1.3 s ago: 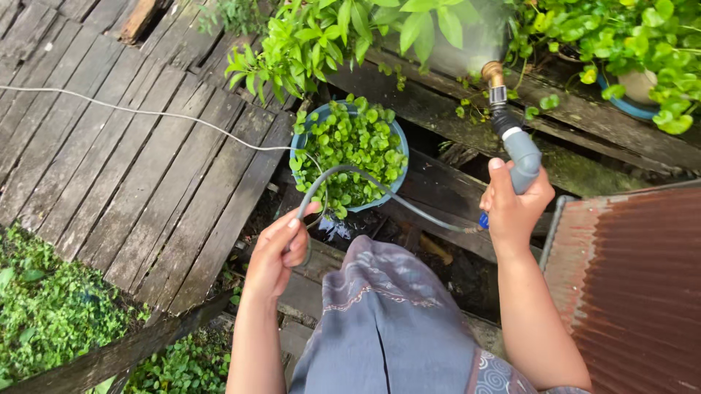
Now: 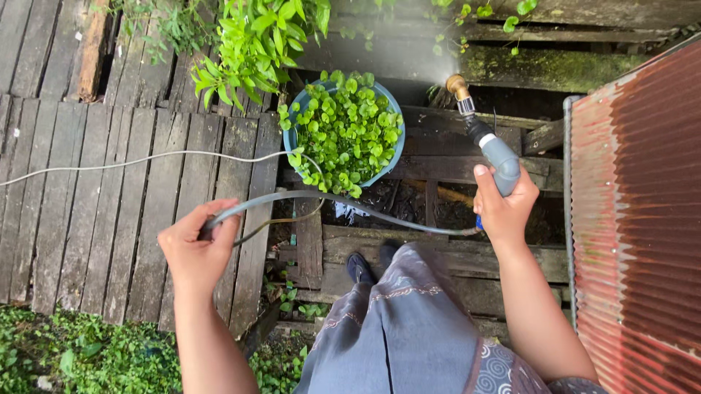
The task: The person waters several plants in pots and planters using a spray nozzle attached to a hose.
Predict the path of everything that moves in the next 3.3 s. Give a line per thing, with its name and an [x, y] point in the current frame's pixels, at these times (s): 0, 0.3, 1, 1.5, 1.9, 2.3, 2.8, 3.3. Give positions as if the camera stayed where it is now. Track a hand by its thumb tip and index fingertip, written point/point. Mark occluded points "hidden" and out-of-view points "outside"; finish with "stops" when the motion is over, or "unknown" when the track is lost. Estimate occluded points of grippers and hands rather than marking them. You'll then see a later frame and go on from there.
grey spray nozzle with brass tip: [490, 143] [490, 146] [400, 144] [258, 160] [186, 166] [176, 146] [165, 141] [182, 139]
thin grey hose: [287, 195] [263, 184] [189, 169] outside outside outside [113, 82] [163, 91]
left hand: [235, 211]/[231, 202] [215, 177]/[194, 171] [144, 142]/[130, 146] outside outside outside [86, 65]/[81, 59] [137, 81]/[137, 90]
right hand: [480, 167]/[488, 173] [481, 170]/[489, 174] [389, 166]/[396, 172] [246, 173]/[254, 178] [172, 174]/[180, 182] [160, 152]/[167, 164] [151, 142]/[158, 150] [166, 140]/[172, 149]

